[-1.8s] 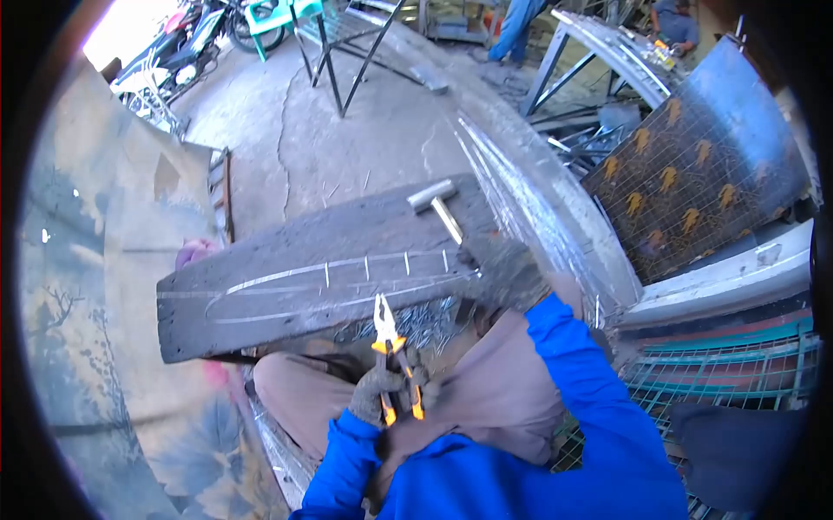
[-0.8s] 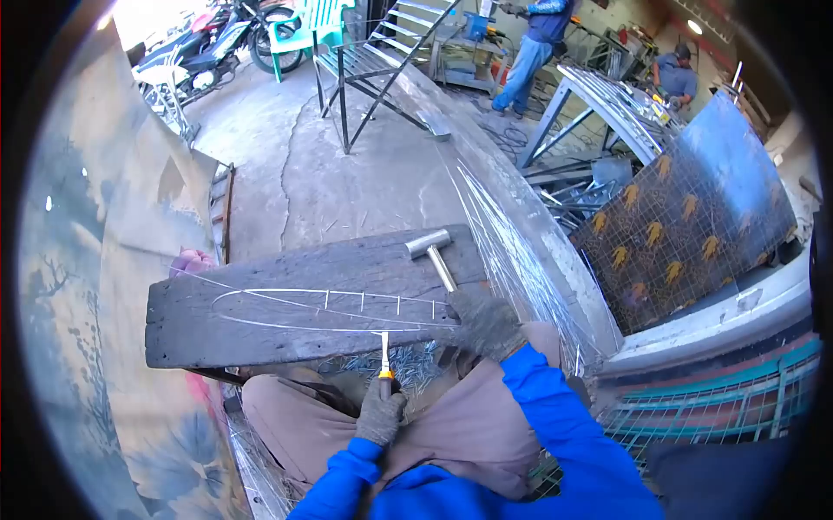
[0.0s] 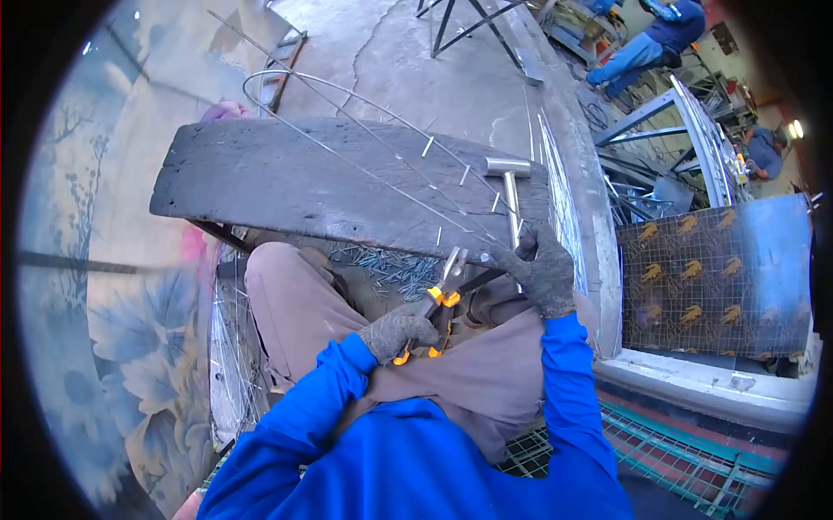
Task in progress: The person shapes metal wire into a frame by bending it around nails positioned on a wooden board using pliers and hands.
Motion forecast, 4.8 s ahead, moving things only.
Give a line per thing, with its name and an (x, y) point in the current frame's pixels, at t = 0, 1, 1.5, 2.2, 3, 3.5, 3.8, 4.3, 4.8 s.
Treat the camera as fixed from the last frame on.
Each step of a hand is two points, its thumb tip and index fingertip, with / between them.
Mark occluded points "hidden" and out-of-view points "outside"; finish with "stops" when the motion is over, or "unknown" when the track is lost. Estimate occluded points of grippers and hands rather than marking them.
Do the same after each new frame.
leaf-shaped wire frame: (384, 161) (362, 192) (362, 196) (352, 202) (374, 190) (431, 157) (395, 135) (389, 162) (359, 179)
left hand: (426, 341)/(448, 308) (431, 334)/(455, 308) (426, 331)/(454, 312) (433, 337)/(449, 324) (437, 323)/(445, 314) (437, 339)/(462, 300) (433, 346)/(466, 303) (436, 350)/(470, 312) (439, 349)/(472, 313)
right hand: (495, 255)/(526, 248) (483, 262)/(512, 250) (485, 264)/(515, 250) (484, 266)/(513, 254) (488, 262)/(511, 245) (496, 244)/(525, 247) (491, 252)/(521, 248) (477, 262)/(504, 250) (476, 266)/(495, 253)

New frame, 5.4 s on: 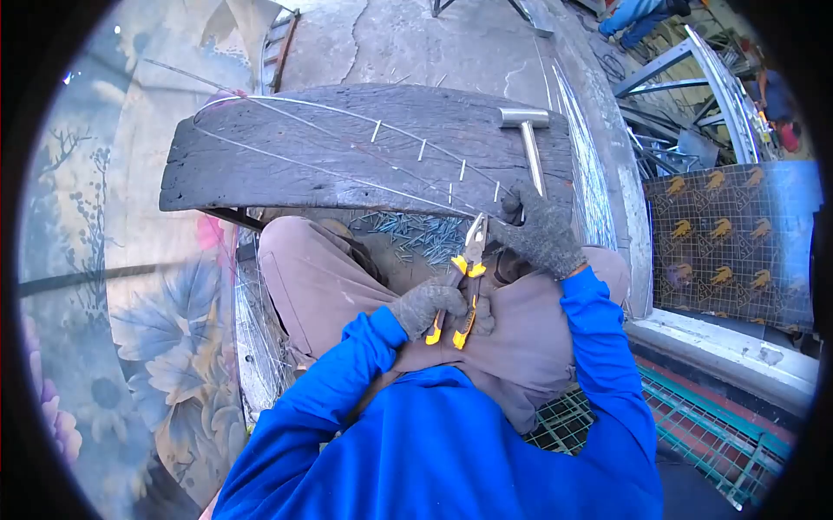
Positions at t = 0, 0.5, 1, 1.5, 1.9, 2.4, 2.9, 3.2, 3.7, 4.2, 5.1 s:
leaf-shaped wire frame: (361, 151) (393, 118) (420, 169) (415, 164) (414, 164) (402, 152) (413, 156) (410, 158) (409, 160) (407, 161) (402, 163)
left hand: (464, 311)/(484, 290) (458, 298)/(472, 281) (461, 300)/(474, 284) (454, 301)/(468, 286) (455, 294)/(470, 285) (455, 292)/(474, 280) (453, 294)/(483, 277) (455, 293)/(492, 271) (454, 300)/(497, 276) (449, 300)/(495, 273) (448, 296)/(492, 274)
right hand: (494, 226)/(511, 208) (492, 226)/(506, 201) (529, 183)/(538, 165) (498, 202)/(503, 195) (495, 256)/(505, 206) (503, 254)/(501, 225) (499, 244)/(495, 210) (506, 237)/(500, 208) (506, 241)/(499, 213) stops

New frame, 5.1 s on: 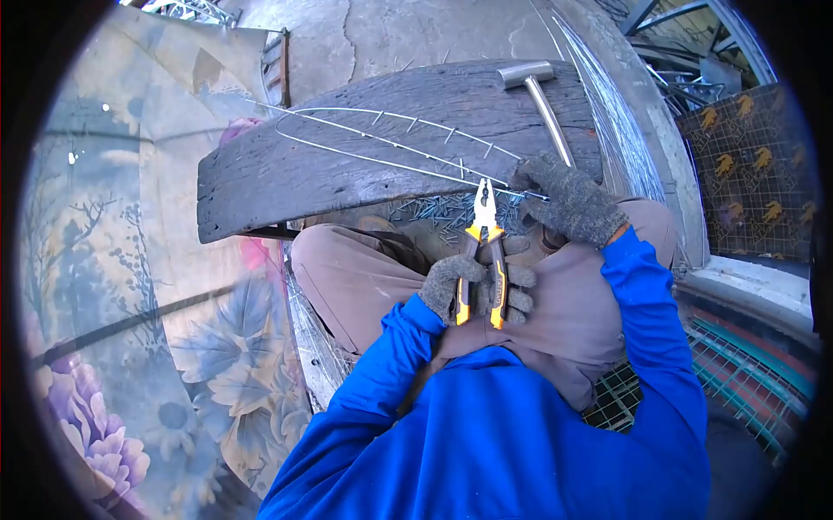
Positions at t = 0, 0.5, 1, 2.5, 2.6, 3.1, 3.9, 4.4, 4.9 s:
yellow-handled pliers: (484, 244) (480, 242) (482, 243) (485, 257) (487, 258) (497, 254) (499, 248) (474, 266) (507, 281)
leaf-shaped wire frame: (406, 149) (407, 141) (396, 147) (371, 152) (373, 151) (393, 146) (411, 135) (434, 133) (433, 150)
left hand: (476, 275)/(523, 244) (482, 264)/(506, 249) (487, 268)/(506, 256) (491, 282)/(506, 269) (495, 282)/(508, 270) (513, 272)/(514, 265) (510, 272)/(499, 257) (476, 296)/(515, 269) (503, 317)/(545, 276)
right hand: (528, 207)/(522, 180) (521, 209)/(516, 168) (524, 206)/(514, 175) (521, 199)/(505, 186) (520, 201)/(506, 186) (531, 214)/(513, 179) (539, 201)/(530, 164) (553, 206)/(548, 167) (540, 199)/(527, 190)

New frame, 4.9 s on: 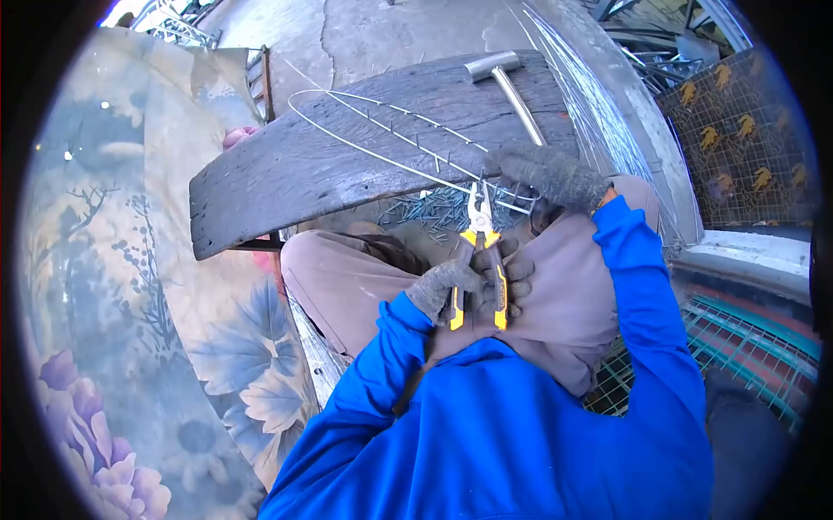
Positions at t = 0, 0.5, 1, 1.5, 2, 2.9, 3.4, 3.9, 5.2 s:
yellow-handled pliers: (480, 250) (466, 238) (484, 245) (493, 232) (489, 221) (486, 225) (491, 225) (494, 224) (492, 232)
leaf-shaped wire frame: (406, 140) (406, 131) (404, 129) (403, 126) (405, 124) (417, 123) (415, 129) (407, 129) (400, 136)
left hand: (479, 283)/(518, 243) (470, 267)/(496, 239) (478, 273)/(511, 239) (481, 261)/(521, 229) (479, 254)/(517, 232) (484, 257)/(515, 239) (483, 255)/(520, 238) (488, 253)/(533, 228) (489, 255)/(518, 238)
right hand: (508, 174)/(498, 169) (512, 190)/(491, 140) (514, 184)/(489, 144) (514, 181)/(485, 148) (508, 178)/(485, 144) (524, 154)/(527, 143) (534, 198)/(522, 185) (531, 188)/(521, 173) (527, 193)/(524, 176)

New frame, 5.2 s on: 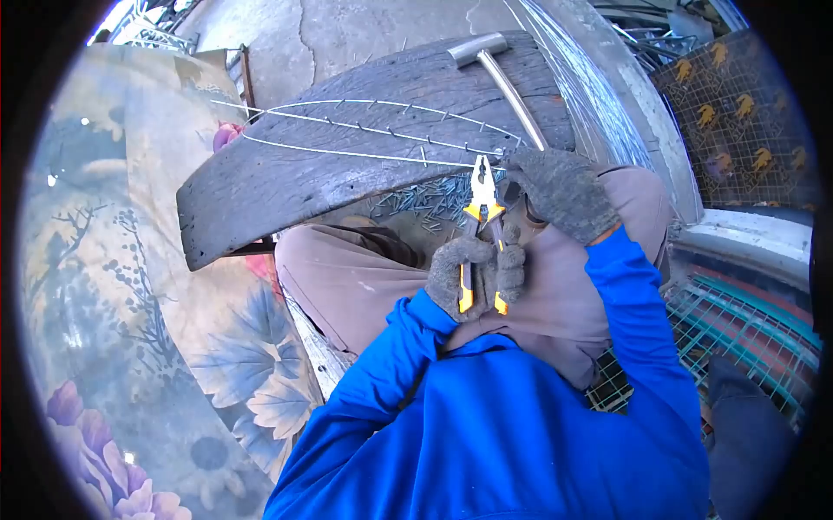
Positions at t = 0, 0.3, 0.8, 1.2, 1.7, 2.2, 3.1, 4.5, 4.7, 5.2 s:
yellow-handled pliers: (484, 226) (489, 227) (481, 240) (482, 238) (490, 237) (493, 221) (463, 218) (483, 212) (495, 191) (505, 207)
leaf-shaped wire frame: (383, 131) (376, 120) (364, 132) (377, 147) (374, 146) (380, 139) (350, 156) (350, 156) (344, 159) (339, 163)
left hand: (482, 251)/(512, 231) (493, 252)/(518, 236) (486, 267)/(509, 252) (477, 259)/(509, 236) (496, 265)/(519, 239) (470, 247)/(524, 214) (474, 227)/(494, 218) (475, 234)/(471, 208) (421, 188)/(409, 163) (423, 179)/(420, 161)
right hand: (520, 182)/(515, 164) (524, 184)/(513, 165) (509, 181)/(506, 162) (521, 147)/(501, 159) (509, 145)/(488, 155) (529, 121)/(493, 120) (477, 253)/(480, 201) (487, 261)/(488, 208) (502, 232)/(499, 195) (516, 249)/(504, 211)

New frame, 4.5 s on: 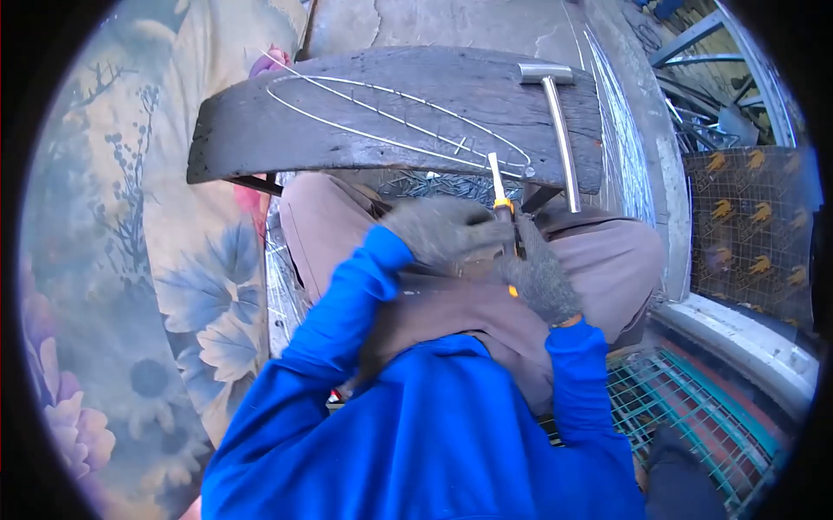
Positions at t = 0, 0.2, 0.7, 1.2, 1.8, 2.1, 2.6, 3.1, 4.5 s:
yellow-handled pliers: (505, 217) (521, 203) (533, 218) (522, 231) (518, 220) (519, 216) (515, 224) (515, 216) (480, 230)
leaf-shaped wire frame: (401, 122) (394, 120) (385, 123) (381, 124) stops
left hand: (494, 234)/(495, 210) (458, 173)/(454, 147) (460, 167)/(463, 150) (459, 170)/(464, 159) (460, 171)/(466, 158) (461, 171)/(465, 159) (475, 170)/(466, 162) (478, 165)/(474, 166) (466, 170)/(468, 160)
right hand: (494, 264)/(509, 216) (515, 242)/(522, 208) (532, 258)/(528, 222) (530, 275)/(507, 250) (533, 247)/(510, 212) (536, 244)/(509, 210) (527, 243)/(499, 219) (509, 239)/(492, 226) (469, 300)/(456, 268)

